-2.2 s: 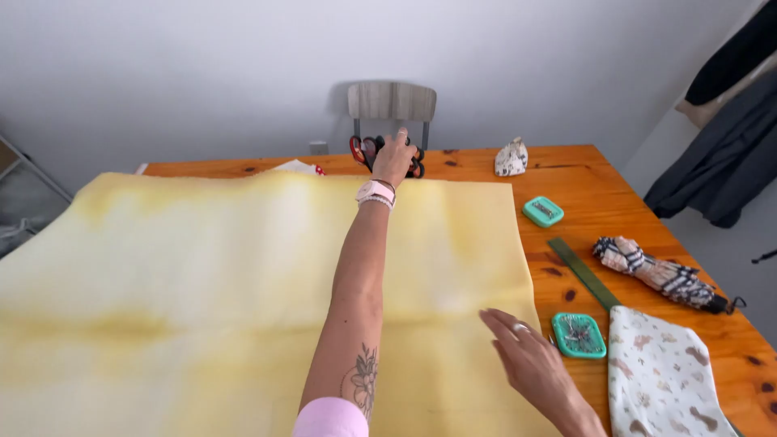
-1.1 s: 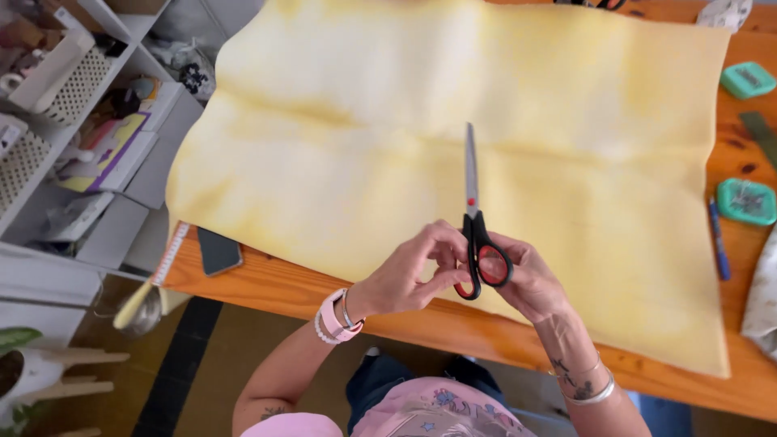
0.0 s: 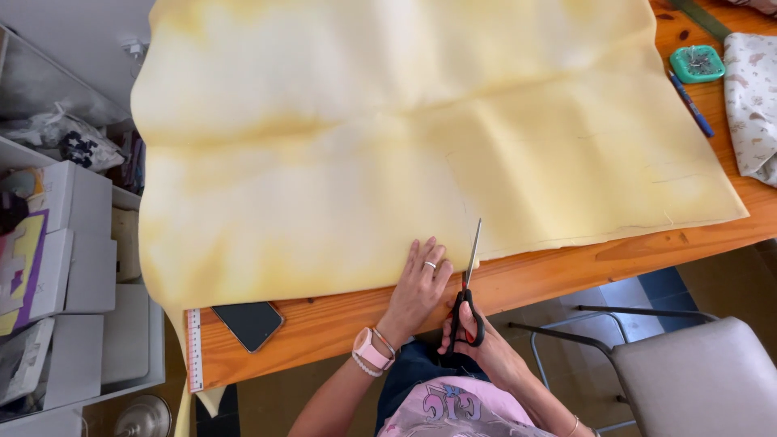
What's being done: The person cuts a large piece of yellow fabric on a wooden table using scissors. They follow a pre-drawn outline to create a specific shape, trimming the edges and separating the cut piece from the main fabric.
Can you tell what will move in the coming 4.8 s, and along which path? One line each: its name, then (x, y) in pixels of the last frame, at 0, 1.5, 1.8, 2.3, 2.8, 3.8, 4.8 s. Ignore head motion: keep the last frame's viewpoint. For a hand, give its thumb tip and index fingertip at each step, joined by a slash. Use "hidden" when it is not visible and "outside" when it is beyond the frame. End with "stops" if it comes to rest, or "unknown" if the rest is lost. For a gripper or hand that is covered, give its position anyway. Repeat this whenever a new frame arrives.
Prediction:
black and red scissors: (466, 291) (477, 278) (472, 250) (472, 252) (472, 237) (475, 216) (495, 239)
left hand: (438, 266)/(445, 268) (437, 265)/(443, 266) (443, 266)/(444, 264) (445, 265)/(442, 264) (436, 266)/(443, 266) (432, 266)/(441, 267) (456, 288)/(452, 250)
right hand: (464, 301)/(446, 323) (476, 295)/(467, 305) (468, 260)/(462, 282) (466, 263)/(466, 282) (468, 247)/(470, 268) (473, 227)/(488, 246) (497, 255)/(495, 267)

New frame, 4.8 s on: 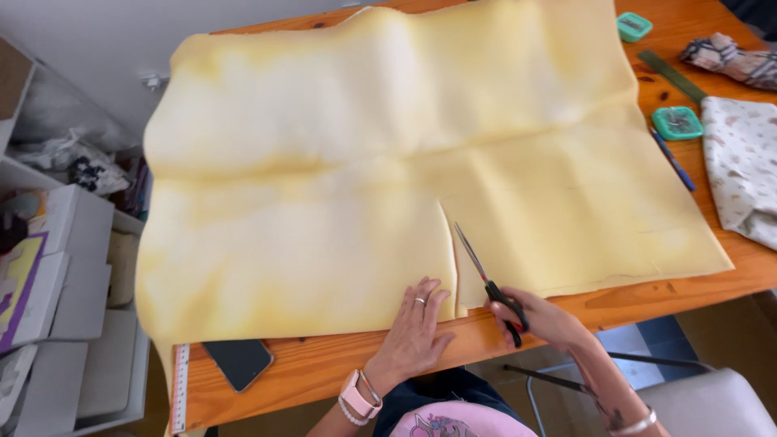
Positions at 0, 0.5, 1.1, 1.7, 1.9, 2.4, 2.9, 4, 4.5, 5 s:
black and red scissors: (489, 286) (667, 347) (749, 325) (763, 290) (759, 296) (766, 296) (765, 258) outside outside outside
large yellow fabric sheet: (407, 158) (413, 166) (448, 158) (475, 156) (472, 154) (472, 152) (488, 150) (469, 150) stops
left hand: (450, 335)/(447, 296) (565, 323)/(576, 273) (645, 294)/(667, 253) (653, 285)/(677, 250) (663, 287)/(691, 243) (691, 263)/(707, 232) (710, 257)/(724, 227) (701, 257)/(721, 232) (706, 257)/(726, 232) (715, 256)/(732, 233)
right hand: (491, 303)/(489, 314) (669, 367)/(638, 362) (761, 343)/(725, 346) (767, 300)/(751, 318) (768, 313)/(744, 319) (774, 316)/(756, 322) (775, 262)/(761, 288) outside outside outside

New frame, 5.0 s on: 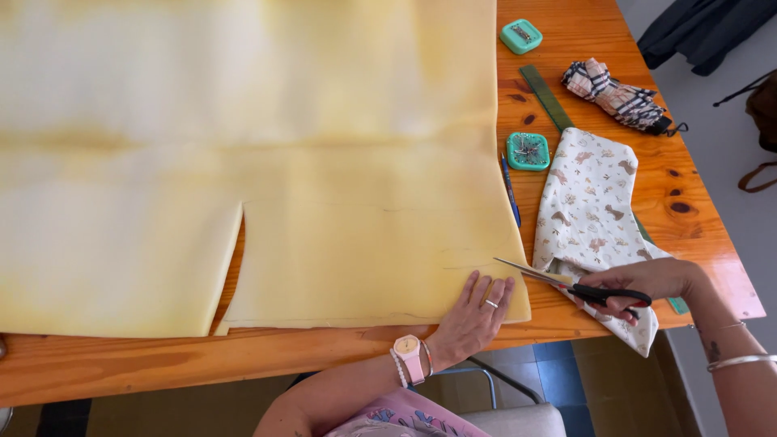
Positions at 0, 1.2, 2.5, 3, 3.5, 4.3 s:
black and red scissors: (573, 289) (548, 276) (546, 254) (523, 266) (520, 271) (520, 282)
large yellow fabric sheet: (255, 152) (252, 154) (244, 160) (243, 161) (247, 166) (248, 168)
left hand: (496, 302)/(512, 281) (497, 303)/(515, 284) (502, 315)/(515, 294) (499, 315)/(517, 295) (497, 319)/(515, 298) (500, 322)/(518, 304)
right hand: (601, 310)/(574, 309) (585, 293)/(556, 299) (597, 251)/(561, 272) (566, 267)/(535, 283) (564, 278)/(538, 289) (545, 293)/(540, 304)

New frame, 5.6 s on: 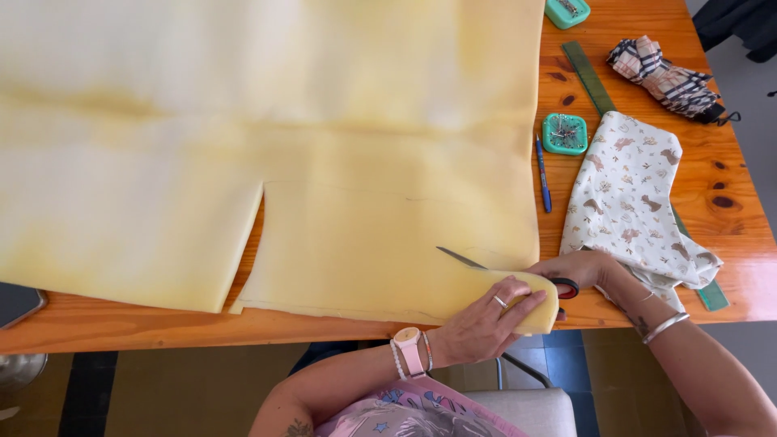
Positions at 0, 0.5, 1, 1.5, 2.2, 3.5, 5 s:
black and red scissors: (476, 265) (459, 260) (460, 268) (460, 267) (447, 347) (402, 329) (380, 298)
large yellow fabric sheet: (277, 131) (274, 130) (279, 129) (281, 128) (283, 125) (318, 100) (313, 78)
left hand: (528, 330)/(543, 294) (466, 310)/(493, 286) (428, 298)/(450, 277) (427, 298)/(450, 279) (458, 214)/(469, 182) (533, 232)/(536, 191) (513, 158)/(514, 156)
right hand: (535, 309)/(527, 312) (536, 309)/(531, 313) (525, 352)/(509, 337) (487, 351)/(478, 353) (436, 338)/(437, 355) (403, 321)/(390, 335) (384, 284)/(365, 313)

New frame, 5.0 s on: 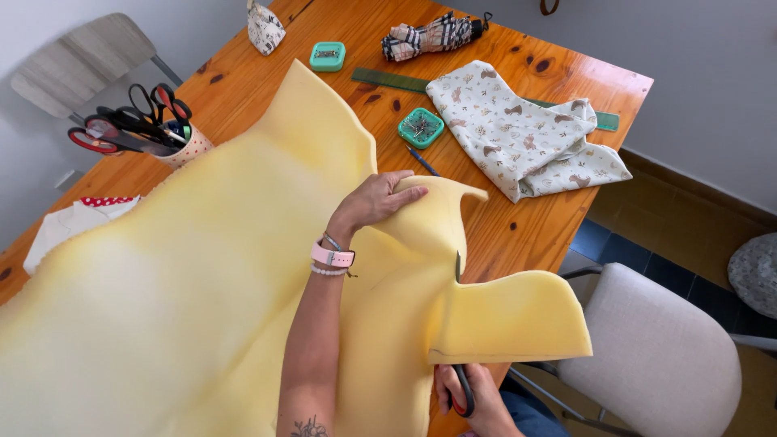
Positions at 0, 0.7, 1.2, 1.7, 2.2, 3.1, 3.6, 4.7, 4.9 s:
black and red scissors: (460, 379) (440, 376) (479, 385) (531, 392) (468, 317) (469, 286) (474, 287) (485, 256) (487, 259)
left hand: (425, 189)/(417, 181) (425, 190)/(409, 204) (437, 182)/(428, 189) (460, 179)/(443, 156) (452, 169)/(448, 165) (461, 185)/(437, 190) (467, 184)/(439, 185) (471, 192)/(455, 193) (472, 191)/(454, 192)
right hand: (450, 366)/(464, 403) (429, 357)/(428, 406) (471, 389)/(463, 401) (510, 393)/(483, 417) (460, 341)/(457, 350) (453, 304)/(449, 311) (457, 309)/(456, 318) (466, 278)/(465, 281) (470, 283)/(471, 283)

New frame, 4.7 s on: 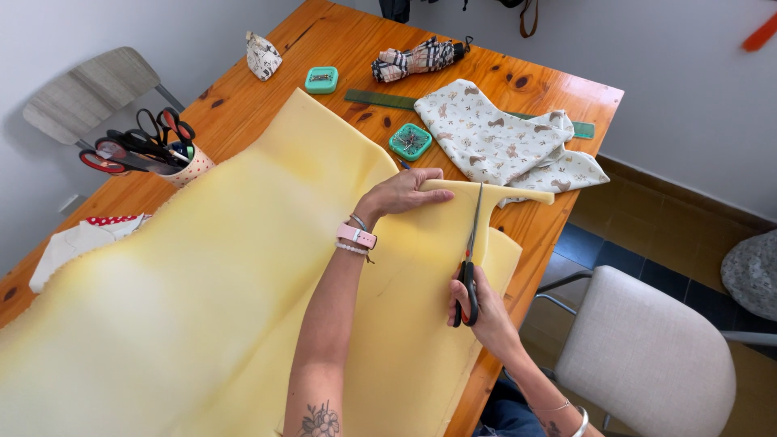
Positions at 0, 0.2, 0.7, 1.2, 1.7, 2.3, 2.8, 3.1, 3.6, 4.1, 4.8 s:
black and red scissors: (469, 259) (471, 262) (476, 257) (480, 245) (500, 251) (511, 248) (488, 239) (499, 240) (517, 235) (523, 225) (498, 213)
left hand: (453, 199)/(438, 201) (453, 198)/(438, 200) (454, 203)/(439, 203) (454, 205)/(440, 204) (435, 192)/(429, 190) (446, 190)/(442, 190) (443, 187)/(440, 186) (441, 189)/(440, 187) (441, 195)/(440, 187) (432, 193)/(435, 178) (435, 193)/(433, 171)
right hand: (452, 280)/(452, 283) (456, 284)/(457, 285) (460, 279)/(461, 282) (466, 271)/(467, 270) (494, 281)/(500, 280) (513, 281)/(518, 276) (480, 263)/(481, 266) (495, 273)/(500, 270) (528, 272)/(534, 258) (538, 258)/(541, 244) (515, 242)/(498, 218)

